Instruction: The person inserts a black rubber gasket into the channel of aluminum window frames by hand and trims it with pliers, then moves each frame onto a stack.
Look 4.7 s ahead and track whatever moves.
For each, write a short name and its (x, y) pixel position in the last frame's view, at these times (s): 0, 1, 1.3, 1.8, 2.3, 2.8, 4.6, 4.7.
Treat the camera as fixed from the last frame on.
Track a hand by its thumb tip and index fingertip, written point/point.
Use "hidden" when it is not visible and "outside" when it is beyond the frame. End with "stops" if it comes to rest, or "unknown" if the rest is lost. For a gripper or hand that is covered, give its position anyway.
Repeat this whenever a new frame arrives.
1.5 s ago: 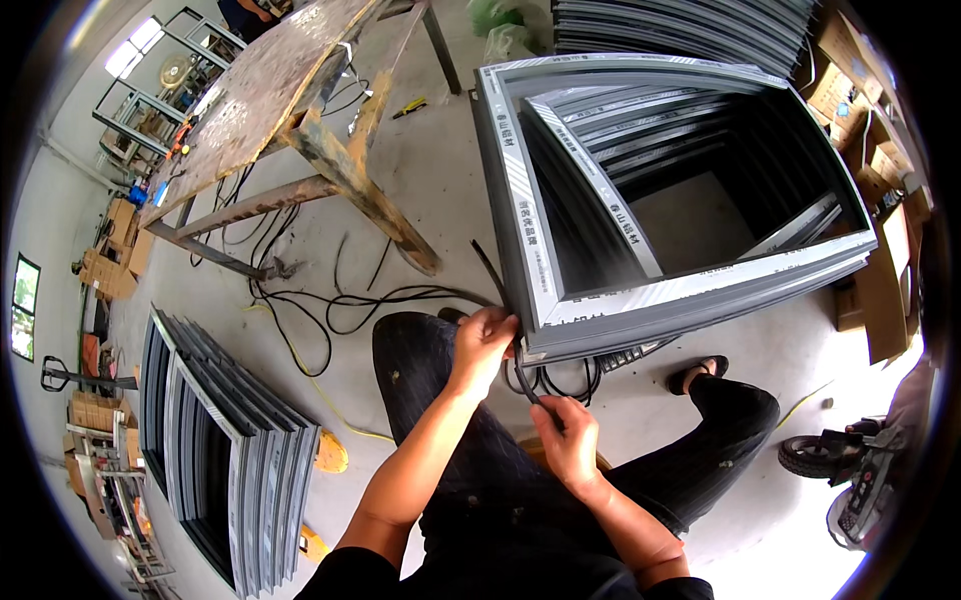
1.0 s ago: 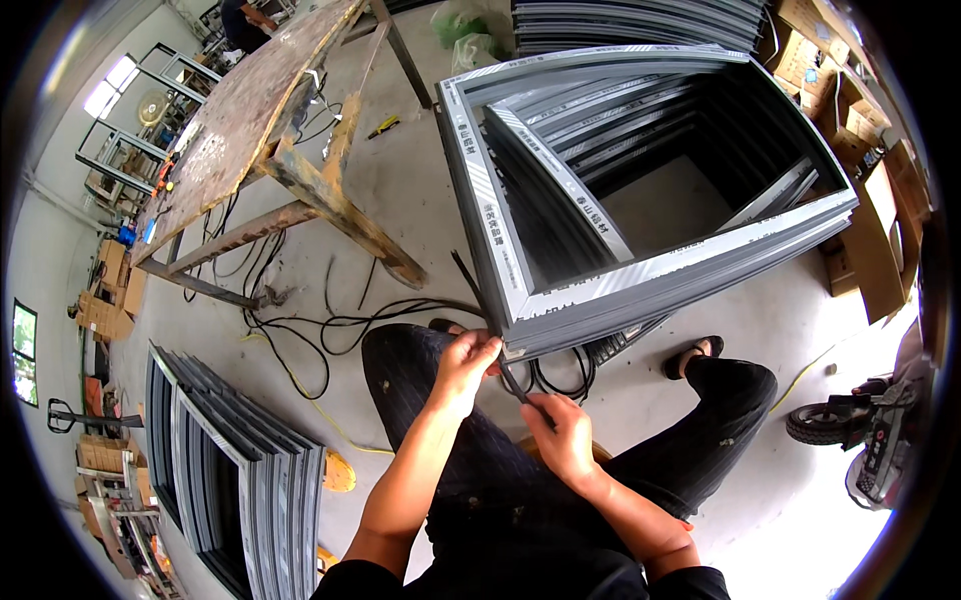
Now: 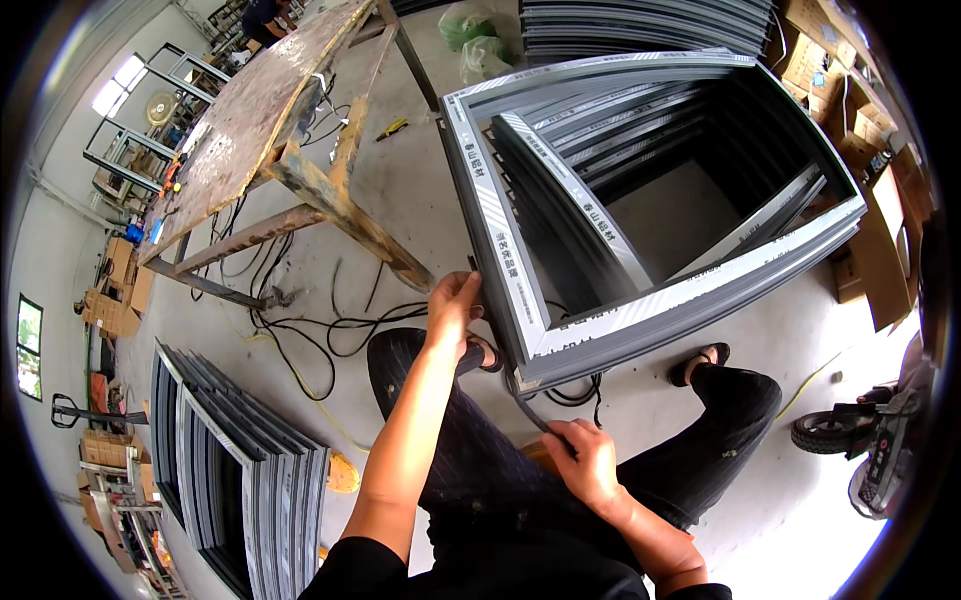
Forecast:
long black rubber gasket: (529, 411) (527, 409) (530, 411) (532, 411) (534, 412) (532, 415) (537, 386) (540, 386)
left hand: (474, 273)/(481, 284) (480, 262)/(491, 267) (485, 270)/(495, 275) (489, 291)/(504, 296) (497, 300)/(509, 314) (496, 319)/(508, 333) (506, 326)/(517, 333) (511, 337)/(519, 346)

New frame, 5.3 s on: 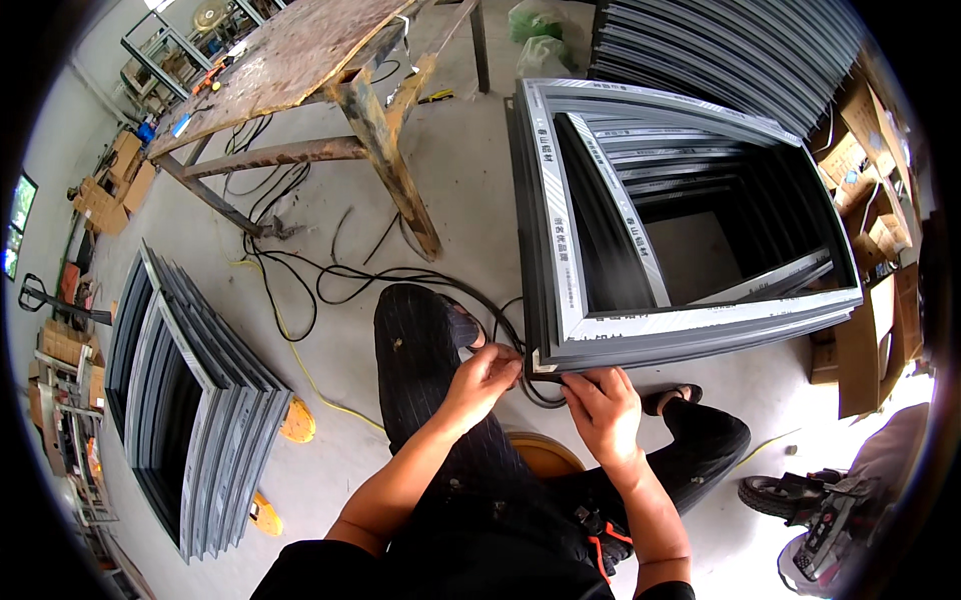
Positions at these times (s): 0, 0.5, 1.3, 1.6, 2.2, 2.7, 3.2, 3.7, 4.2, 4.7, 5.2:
gray aluminum window frame: (683, 222) (683, 222) (687, 221) (696, 213) (642, 177) (650, 170) (652, 177) (646, 179) stops
long black rubber gasket: (545, 378) (553, 373) (592, 382) (672, 366) (575, 233) (619, 260) (654, 273) (667, 280) (677, 288) (682, 294) (664, 283)
left hand: (518, 364)/(520, 364) (535, 371)/(533, 377) (549, 374)/(554, 379) (548, 376)/(562, 388) (452, 219)/(461, 232) (450, 196)/(462, 209) (458, 201)/(461, 212) (517, 224)/(521, 233) (547, 235)/(548, 245) (415, 208)/(428, 220) (525, 204)/(530, 222)
right hand: (573, 392)/(573, 379) (579, 384)/(580, 370) (641, 393)/(639, 376) (799, 335)/(802, 325) (677, 239)/(690, 247) (752, 286)/(755, 264) (789, 312)/(795, 304) (795, 305)/(799, 301) (797, 304)/(800, 311) (798, 309)/(801, 309) (779, 313)/(783, 309)

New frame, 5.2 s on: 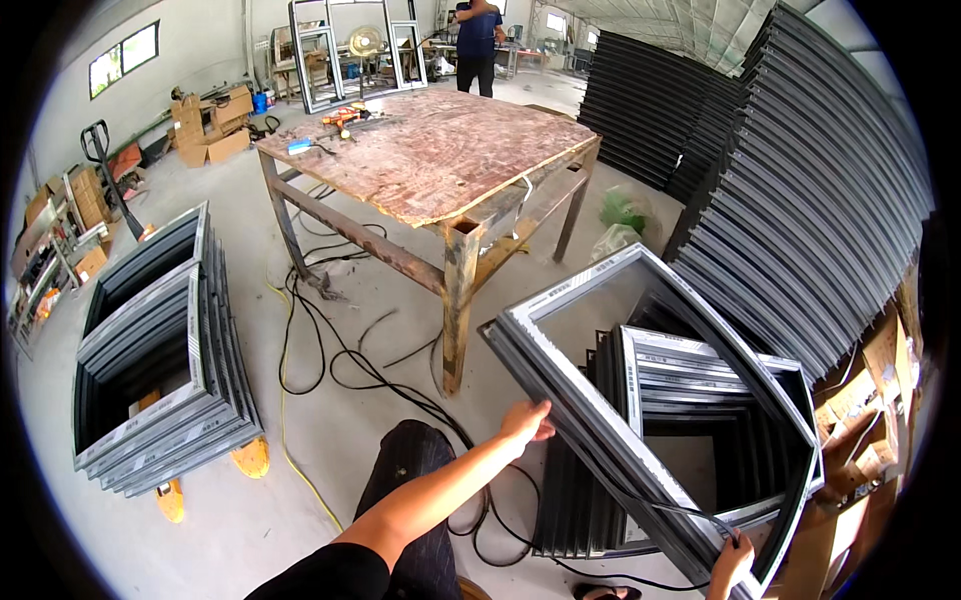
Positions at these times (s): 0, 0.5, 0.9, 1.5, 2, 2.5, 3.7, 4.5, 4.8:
gray aluminum window frame: (661, 412) (660, 408) (660, 412) (672, 418) (662, 411) (667, 408) (667, 404) (696, 428) (702, 443)
long black rubber gasket: (638, 499) (619, 491) (619, 490) (607, 521) (616, 504) (635, 511) (630, 514) (630, 497) (617, 551)
left hand: (551, 399)/(548, 414) (549, 387)/(549, 395) (535, 375)/(538, 387) (539, 376)/(539, 382) (545, 383)/(540, 394) (559, 409)/(554, 418) (545, 404)/(547, 419) (602, 392)/(597, 406) (604, 392)/(599, 405)
right hand: (731, 539)/(737, 537) (706, 536)/(706, 546) (706, 562)/(716, 548) outside (696, 594)/(702, 588) (710, 577)/(718, 569) (718, 567)/(723, 560) (653, 573)/(665, 562) outside

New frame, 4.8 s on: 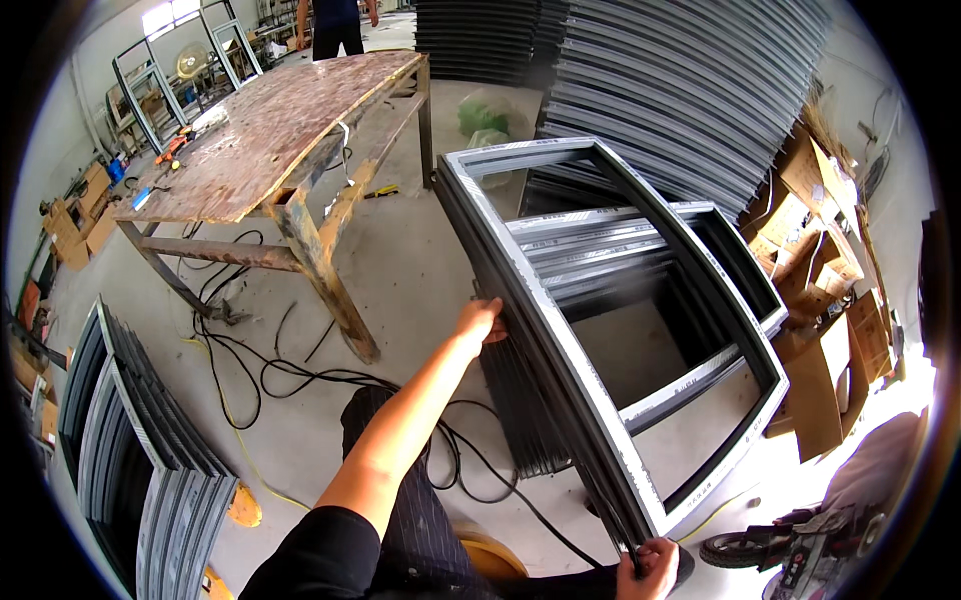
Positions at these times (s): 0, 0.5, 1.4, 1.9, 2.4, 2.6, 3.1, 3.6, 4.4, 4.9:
gray aluminum window frame: (620, 315) (621, 319) (621, 324) (616, 327) (616, 329) (610, 326) (620, 331) (618, 332) (624, 333) (627, 338)
long black rubber gasket: (578, 457) (582, 476) (584, 471) (586, 475) (570, 489) (572, 481) (578, 475) (585, 470) (589, 489) (599, 514)
left hand: (499, 296)/(502, 311) (495, 296)/(498, 308) (506, 321)/(504, 329) (505, 324)/(506, 333) (506, 324)/(509, 334) (504, 324)/(505, 336) (508, 336)/(512, 345) (510, 334)/(511, 346) (531, 371)/(529, 384) (546, 400)/(541, 408)
right hand: (631, 553)/(654, 540) (651, 573)/(637, 575) (650, 558)/(642, 550) (645, 563)/(648, 552) (634, 583)/(626, 583) (645, 569)/(627, 571) (635, 567)/(639, 557) (652, 567)/(637, 578) (632, 561)/(630, 563) (631, 561)/(635, 557)

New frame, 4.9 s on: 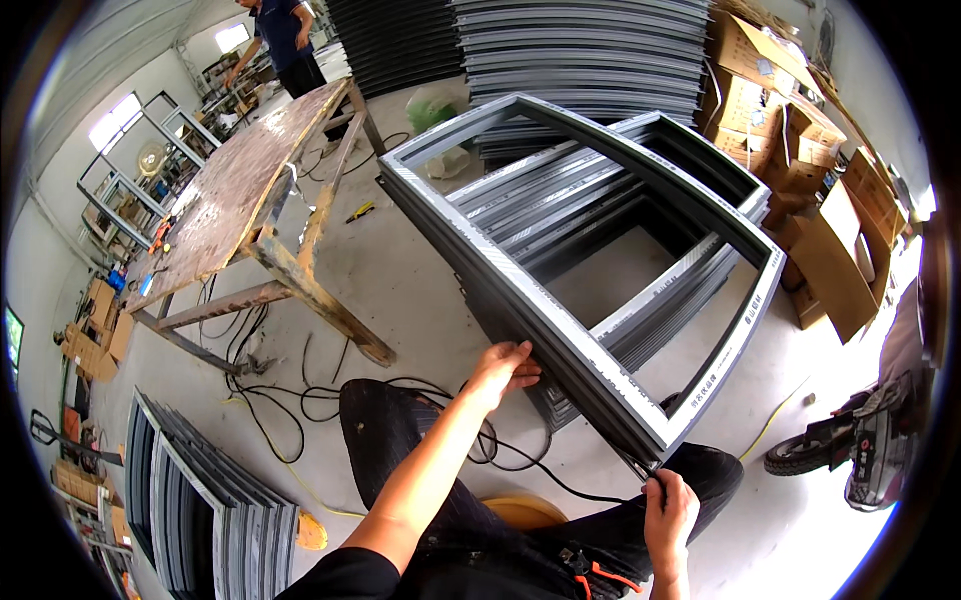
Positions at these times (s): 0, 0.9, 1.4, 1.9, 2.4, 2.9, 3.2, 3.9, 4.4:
gray aluminum window frame: (586, 255) (595, 256) (596, 263) (596, 258) (588, 252) (616, 262) (629, 246) (621, 257) (621, 257)
long black rubber gasket: (608, 438) (620, 456) (631, 457) (635, 465) (626, 458) (626, 458) (626, 458) (495, 439) (507, 440)
left hand: (526, 337)/(529, 349) (564, 384)/(565, 408) (585, 409)/(585, 426) (553, 373)/(549, 397) (526, 316)/(493, 303) (546, 307)/(506, 287) (507, 278)/(500, 266) (491, 458)/(496, 461) (500, 453)/(509, 460)
right hand: (656, 483)/(659, 478) (655, 486)/(661, 476) (658, 486)/(667, 476) (663, 492)/(675, 481) (687, 406)/(701, 389) (635, 409)/(653, 422) (580, 377)/(596, 399) (566, 550)/(572, 531) (565, 563)/(576, 542)

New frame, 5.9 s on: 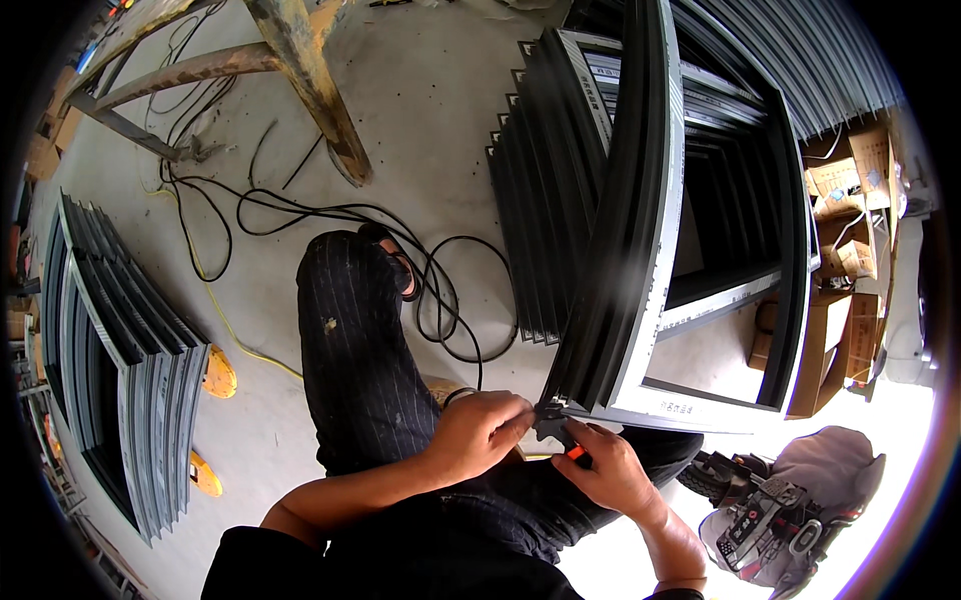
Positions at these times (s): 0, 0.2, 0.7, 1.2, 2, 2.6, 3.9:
long black rubber gasket: (535, 412) (535, 411) (535, 408) (536, 392) (530, 421) (530, 410) (561, 402)
orange-handled cutting pliers: (568, 441) (567, 442) (573, 446) (543, 543) outside stops
left hand: (531, 418)/(524, 416) (530, 417)/(523, 415) (531, 417)/(521, 414) (525, 416)/(521, 420) (554, 326)/(546, 329) (562, 318)/(555, 333) (540, 381)/(538, 394)
right hand: (559, 462)/(566, 425) (558, 462)/(565, 426) (561, 456)/(567, 427) (538, 541)/(555, 514) (525, 450)/(521, 445) (523, 449)/(515, 445) (592, 421)/(598, 413)

